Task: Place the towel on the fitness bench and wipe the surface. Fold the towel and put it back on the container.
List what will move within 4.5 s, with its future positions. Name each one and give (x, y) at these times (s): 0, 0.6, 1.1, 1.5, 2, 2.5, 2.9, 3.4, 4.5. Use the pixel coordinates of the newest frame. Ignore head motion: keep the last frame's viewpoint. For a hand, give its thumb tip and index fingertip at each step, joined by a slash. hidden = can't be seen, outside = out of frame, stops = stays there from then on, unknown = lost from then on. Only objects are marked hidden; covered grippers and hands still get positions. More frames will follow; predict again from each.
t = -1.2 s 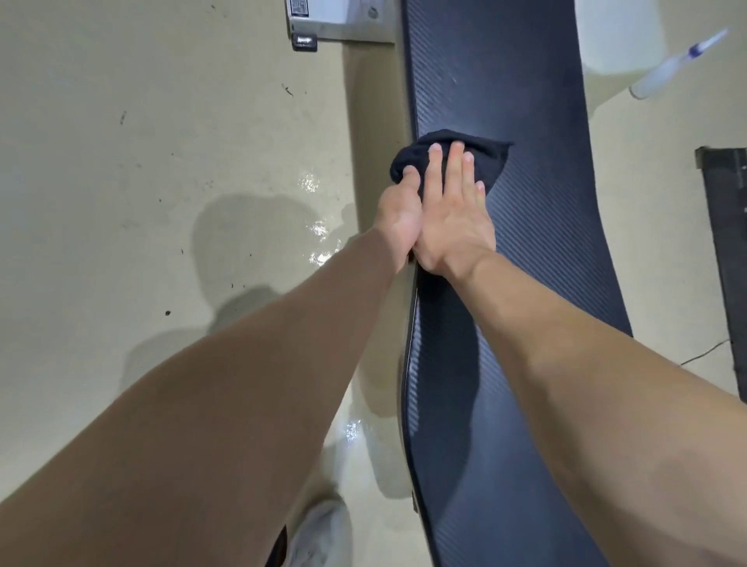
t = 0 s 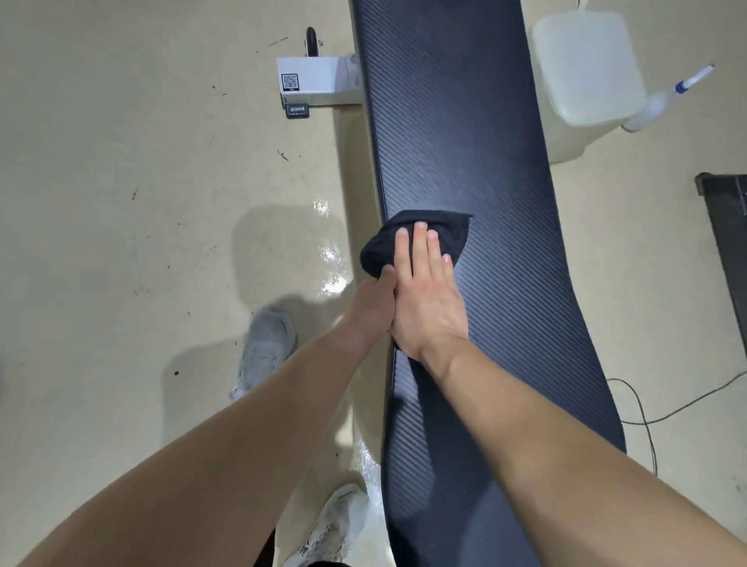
black towel: (417, 242) (378, 14) (381, 37) (387, 55) outside outside outside outside outside
left hand: (389, 266)/(408, 295) (356, 44)/(380, 66) (356, 73)/(379, 98) (361, 82)/(370, 121) outside outside outside outside outside
right hand: (408, 295)/(412, 227) (370, 57)/outside (377, 98)/(380, 26) (384, 102)/(383, 30) outside outside outside outside outside

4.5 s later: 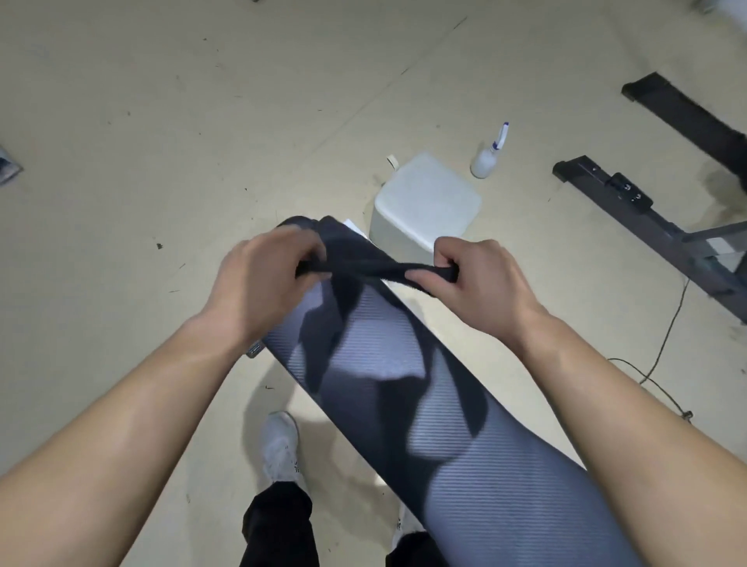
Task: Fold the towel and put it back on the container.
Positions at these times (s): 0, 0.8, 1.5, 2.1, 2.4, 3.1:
black towel: (373, 270) (359, 358) (373, 350) (371, 319) (362, 300) (420, 215)
left hand: (323, 268)/(318, 262) (300, 349)/(304, 353) (345, 344)/(335, 335) (361, 331)/(362, 277) (330, 299)/(321, 291) (399, 191)/(403, 188)
right hand: (411, 268)/(458, 277) (418, 348)/(413, 346) (406, 343)/(411, 339) (380, 329)/(371, 318) (396, 280)/(385, 278) (442, 223)/(445, 215)

